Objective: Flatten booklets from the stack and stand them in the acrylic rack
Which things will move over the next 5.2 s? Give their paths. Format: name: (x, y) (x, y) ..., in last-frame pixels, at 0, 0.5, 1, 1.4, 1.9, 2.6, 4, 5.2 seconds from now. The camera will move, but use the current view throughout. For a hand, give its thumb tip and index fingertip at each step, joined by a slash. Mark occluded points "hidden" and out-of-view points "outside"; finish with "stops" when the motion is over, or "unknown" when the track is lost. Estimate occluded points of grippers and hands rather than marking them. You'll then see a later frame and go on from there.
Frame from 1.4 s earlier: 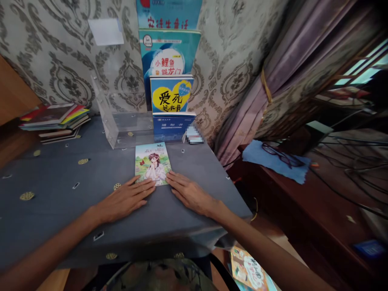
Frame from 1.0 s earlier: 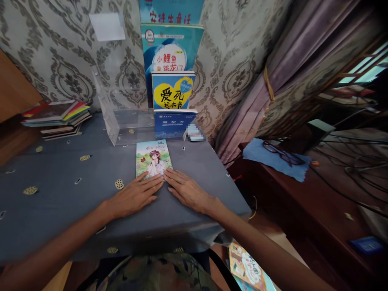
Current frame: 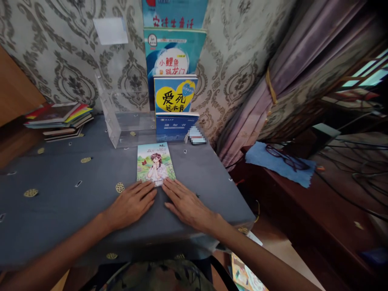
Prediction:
left hand: (151, 201)/(157, 192) (154, 165)/(158, 157) (146, 153)/(148, 145) (146, 154)/(148, 146) (145, 154)/(145, 148) stops
right hand: (165, 204)/(158, 186) (158, 165)/(154, 157) (162, 152)/(160, 146) (163, 152)/(162, 145) (164, 152)/(163, 144) stops

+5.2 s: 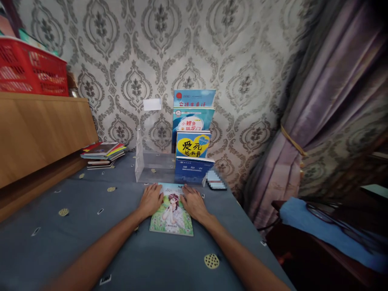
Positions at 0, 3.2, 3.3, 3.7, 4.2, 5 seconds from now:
green booklet with girl illustration: (172, 209) (185, 196) (187, 192) (191, 179) (193, 163) (194, 155)
left hand: (161, 193)/(163, 187) (174, 176)/(173, 172) unknown
right hand: (182, 195)/(182, 187) (204, 176)/(200, 177) (206, 175)/(202, 176) (204, 175)/(201, 175) (205, 164)/(204, 163) (206, 158)/(206, 155)

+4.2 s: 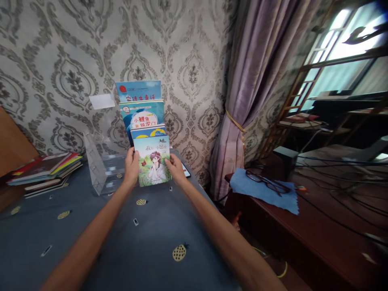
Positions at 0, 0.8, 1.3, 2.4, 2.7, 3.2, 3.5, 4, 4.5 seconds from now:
green booklet with girl illustration: (153, 161) (151, 153) (156, 150) (149, 155) (148, 156) (153, 164) stops
left hand: (138, 152)/(140, 149) (131, 141)/(135, 142) (134, 164)/(134, 161) (141, 167)/(140, 167) (139, 166)/(139, 168) (141, 170)/(138, 171) stops
right hand: (164, 159)/(164, 158) (163, 153)/(164, 150) (167, 151)/(167, 148) (162, 154)/(163, 152) (162, 156)/(162, 155) (171, 157)/(170, 153) (169, 163)/(165, 158) stops

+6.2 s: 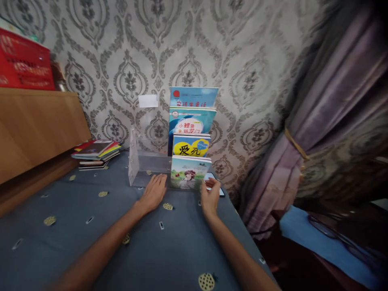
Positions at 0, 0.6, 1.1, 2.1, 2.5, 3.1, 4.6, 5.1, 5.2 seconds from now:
dark brown glossy booklet: (93, 148) (93, 148) (96, 147) (95, 148) (96, 148) (95, 147) (95, 190) (93, 193) (93, 193)
left hand: (164, 186)/(167, 177) (102, 160)/(104, 157) (100, 156)/(99, 154) (98, 158)/(97, 154) (97, 156)/(97, 153) (88, 156)/(93, 154) (93, 197)/(97, 191) unknown
right hand: (203, 182)/(207, 179) (168, 201)/(165, 203) (169, 201)/(165, 204) (170, 201)/(166, 205) (169, 201)/(166, 205) stops

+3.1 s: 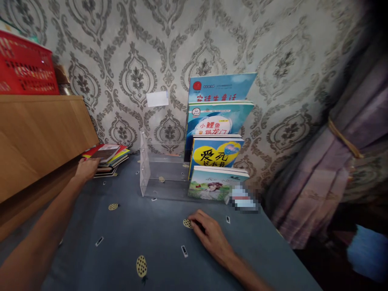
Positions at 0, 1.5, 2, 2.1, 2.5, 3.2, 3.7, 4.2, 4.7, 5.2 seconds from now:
dark brown glossy booklet: (102, 154) (103, 204) (102, 205) (102, 205) (107, 216) (116, 238) (139, 253) (168, 271) (196, 274) (210, 264)
left hand: (95, 164)/(100, 161) (102, 211)/(106, 204) unknown
right hand: (191, 221)/(187, 225) (191, 222)/(186, 224) (191, 224)/(186, 225) (191, 224)/(186, 225) (191, 223)/(186, 226) (191, 224)/(185, 225) (190, 224)/(185, 225) (194, 222)/(188, 222) (206, 224)/(199, 221) (214, 221)/(208, 216)

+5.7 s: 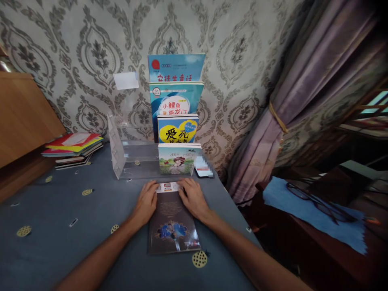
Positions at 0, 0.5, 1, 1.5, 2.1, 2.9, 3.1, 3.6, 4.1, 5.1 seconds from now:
right hand: (179, 188)/(175, 185) (164, 195)/(157, 186) (176, 192)/(168, 187) (178, 192)/(171, 187) (179, 196)/(172, 191) (181, 204)/(173, 197) (182, 207)/(174, 200) (183, 212)/(176, 203) (186, 218)/(177, 208) (197, 245)/(184, 229)

